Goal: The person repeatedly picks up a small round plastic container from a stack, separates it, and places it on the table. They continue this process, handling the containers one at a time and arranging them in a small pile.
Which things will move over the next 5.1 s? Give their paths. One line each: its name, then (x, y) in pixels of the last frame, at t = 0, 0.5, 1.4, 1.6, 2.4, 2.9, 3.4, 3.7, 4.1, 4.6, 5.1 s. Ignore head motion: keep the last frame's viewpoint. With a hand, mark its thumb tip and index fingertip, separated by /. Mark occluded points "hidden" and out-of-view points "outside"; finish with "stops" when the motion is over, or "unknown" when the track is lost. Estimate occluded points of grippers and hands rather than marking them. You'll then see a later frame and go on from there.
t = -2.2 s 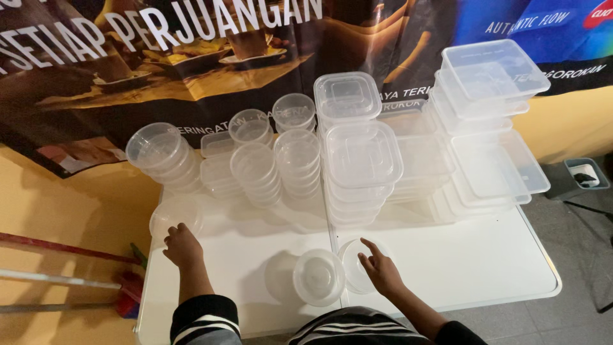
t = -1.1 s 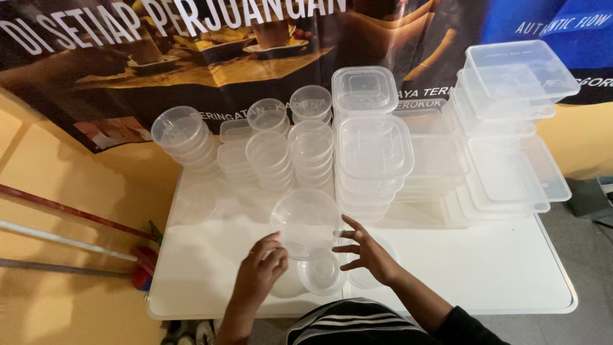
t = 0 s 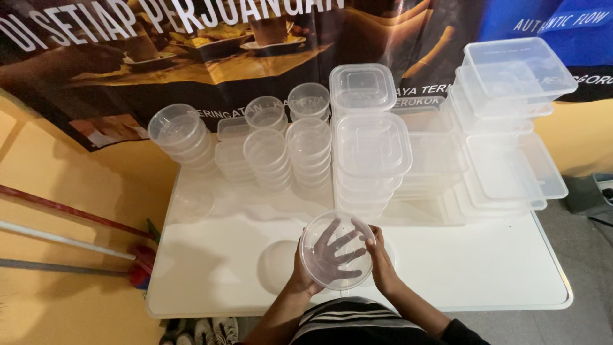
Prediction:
round clear plastic container: (336, 251) (335, 251) (341, 257) (341, 258) (342, 257) (344, 256) (343, 255) (343, 255) (338, 251) (330, 245) (324, 242)
round clear plastic lid: (337, 250) (336, 250) (344, 257) (344, 257) (345, 257) (347, 256) (346, 254) (348, 254) (354, 256) (369, 260) (382, 261)
left hand: (303, 227)/(339, 218) (300, 229)/(338, 218) (307, 232)/(348, 232) (307, 233)/(345, 231) (305, 232)/(346, 228) (303, 233)/(347, 230) (310, 238)/(345, 233) (339, 255)/(344, 232) (308, 228)/(341, 223) (300, 222)/(335, 215) (292, 221)/(329, 212)
right hand: (370, 238)/(352, 222) (373, 235)/(368, 211) (288, 248)/(303, 241) (288, 248)/(302, 243) (286, 251)/(303, 244) (288, 255)/(308, 245) (296, 257)/(314, 248) (304, 256)/(319, 250) (337, 263)/(339, 250) (380, 280)/(384, 265) (400, 283)/(407, 270)

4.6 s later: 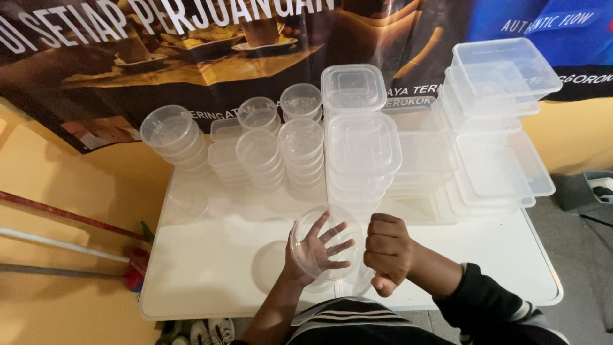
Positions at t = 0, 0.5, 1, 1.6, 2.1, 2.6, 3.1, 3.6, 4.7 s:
round clear plastic container: (326, 242) (319, 239) (312, 236) (307, 233) (301, 233) (297, 237) (296, 238) (295, 245) (305, 253)
round clear plastic lid: (363, 255) (376, 256) (377, 257) (371, 238) (370, 238) (388, 228) (386, 231) (367, 245) (362, 253)
left hand: (295, 220)/(330, 213) (287, 219)/(324, 210) (279, 215)/(316, 202) (271, 217)/(307, 198) (267, 218)/(301, 200) (262, 222)/(297, 206) (245, 236)/(294, 209) (257, 237)/(292, 221) (274, 234)/(291, 229)
right hand: (374, 274)/(378, 260) (394, 277)/(401, 265) (396, 279)/(404, 272) (396, 237)/(402, 209) (390, 237)/(392, 215) (415, 232)/(421, 206) (411, 234)/(416, 209) (388, 248)/(387, 229) (374, 256)/(375, 234)

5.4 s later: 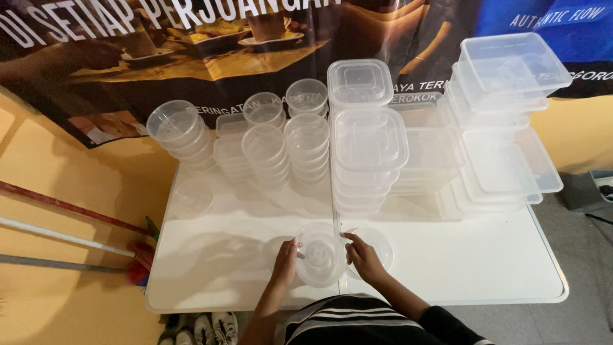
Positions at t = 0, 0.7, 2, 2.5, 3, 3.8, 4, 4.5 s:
round clear plastic container: (193, 197) (193, 197) (193, 197) (191, 196) (203, 188) (296, 197) (320, 210) (342, 226)
round clear plastic lid: (191, 194) (191, 194) (191, 194) (189, 192) (201, 182) (296, 193) (320, 207) (342, 224)
left hand: (294, 240)/(301, 233) (301, 249)/(294, 245) (224, 219)/(215, 211) (216, 216)/(209, 205) (232, 216)/(222, 203) (303, 253)/(300, 228) (318, 270)/(321, 243) (282, 229)/(286, 215)
right hand: (348, 245)/(341, 235) (344, 254)/(343, 241) (351, 245)/(352, 233) (355, 246)/(355, 234) (355, 241)/(354, 229) (344, 221)/(336, 212) (351, 214)/(342, 203) (374, 218)/(350, 206)

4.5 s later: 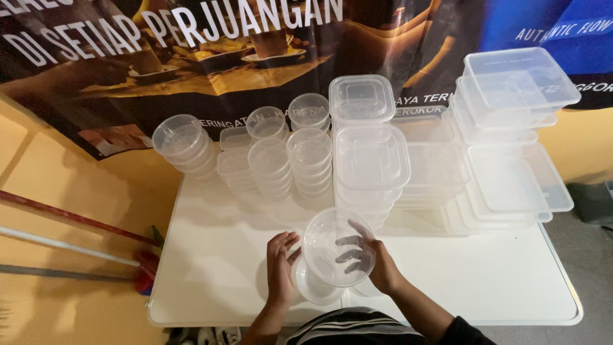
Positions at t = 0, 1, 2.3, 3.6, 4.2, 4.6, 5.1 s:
round clear plastic container: (338, 248) (342, 263) (344, 269) (337, 266) (331, 266) (320, 258) (299, 247)
round clear plastic lid: (338, 246) (344, 263) (347, 268) (341, 267) (343, 271) (350, 271) (366, 268)
left hand: (282, 247)/(286, 232) (310, 240)/(346, 237) (309, 242)/(342, 241) (347, 278)/(343, 249) (317, 251)/(337, 243) (289, 238)/(326, 231) (266, 235)/(303, 219)
right hand: (374, 236)/(351, 222) (345, 239)/(341, 220) (301, 249)/(318, 245) (320, 254)/(333, 252) (322, 256)/(334, 252) (344, 265)/(357, 260) (368, 276)/(380, 271)

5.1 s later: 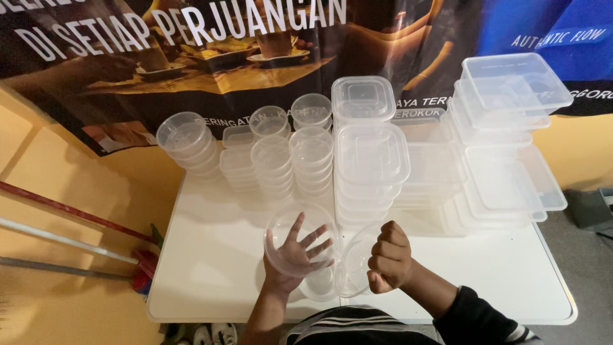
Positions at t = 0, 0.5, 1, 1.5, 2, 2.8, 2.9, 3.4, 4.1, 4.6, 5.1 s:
round clear plastic container: (300, 241) (309, 244) (300, 243) (307, 246) (306, 248) (305, 250) (305, 252) (316, 262) (320, 270) stops
left hand: (266, 230)/(304, 215) (275, 230)/(315, 214) (266, 230)/(302, 214) (276, 234)/(310, 220) (274, 233)/(310, 221) (270, 235)/(307, 225) (271, 236)/(307, 226) (284, 239)/(320, 234) (301, 263)/(295, 265) (305, 262)/(296, 263) (284, 239)/(275, 242)
right hand: (367, 268)/(379, 264) (373, 272)/(382, 268) (385, 258)/(385, 235) (400, 260)/(398, 247) (394, 252)/(392, 243) (386, 250)/(389, 240) (386, 250)/(392, 239) (353, 253)/(346, 238) (342, 268)/(342, 250) (342, 269)/(342, 249) (345, 265)/(348, 247)

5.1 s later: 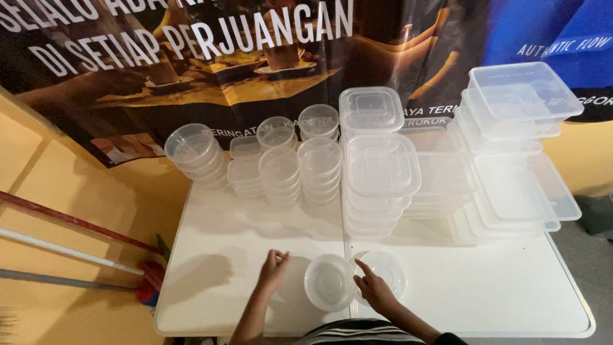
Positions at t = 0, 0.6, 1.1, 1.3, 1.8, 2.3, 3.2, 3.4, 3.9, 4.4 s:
round clear lidded plastic container: (191, 147) (187, 145) (186, 145) (184, 139) (271, 228) (319, 252) (334, 264) (335, 264) (340, 268) (344, 269)
left hand: (291, 251)/(282, 254) (211, 177)/(200, 164) (196, 173)/(187, 159) (198, 175)/(183, 160) (266, 250)/(256, 227) (286, 261)/(288, 244) (305, 244)/(344, 239) (306, 245)/(345, 240) (330, 254)/(344, 241) (329, 261)/(347, 244)
right hand: (354, 278)/(356, 259) (359, 277)/(358, 259) (359, 278)/(359, 261) (359, 278)/(358, 260) (350, 251)/(340, 241) (348, 248)/(343, 232) (364, 257)/(361, 239) (361, 256)/(361, 233) (313, 246)/(314, 237) (293, 258)/(304, 251)

